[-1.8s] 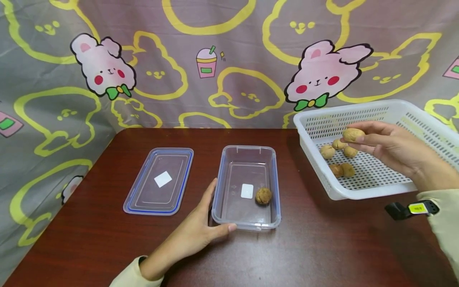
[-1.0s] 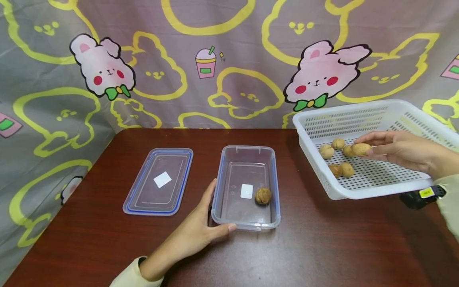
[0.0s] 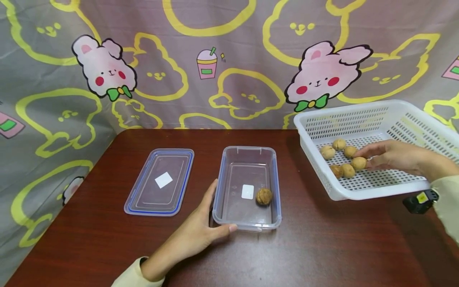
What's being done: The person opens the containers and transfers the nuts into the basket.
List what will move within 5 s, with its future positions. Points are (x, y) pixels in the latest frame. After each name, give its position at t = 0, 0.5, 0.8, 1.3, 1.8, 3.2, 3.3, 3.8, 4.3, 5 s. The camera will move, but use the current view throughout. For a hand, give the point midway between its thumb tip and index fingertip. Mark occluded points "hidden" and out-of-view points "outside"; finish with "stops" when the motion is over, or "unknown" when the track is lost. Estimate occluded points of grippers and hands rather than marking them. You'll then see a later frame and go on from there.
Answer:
light tan walnut: (359, 163) (346, 160) stops
dark brown walnut: (264, 196) (264, 196) (264, 196) (264, 196) (264, 196) (264, 196) (264, 196) (261, 203) (261, 206) (255, 215)
right hand: (359, 162) (369, 149) (367, 143) (347, 140) (318, 141) (241, 184) (240, 185) (243, 185) (240, 193) (239, 200)

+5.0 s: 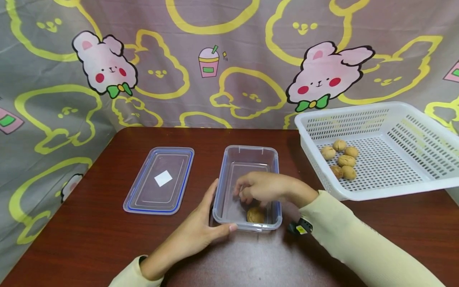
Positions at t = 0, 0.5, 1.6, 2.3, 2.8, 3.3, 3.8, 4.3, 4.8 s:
dark brown walnut: (255, 214) (243, 215) (230, 212) (239, 199) (264, 177) (316, 153) (359, 143) (368, 152) (366, 164)
right hand: (240, 199) (237, 205) (230, 216) (238, 201) (262, 178) (316, 151) (360, 141) (365, 153) (362, 163)

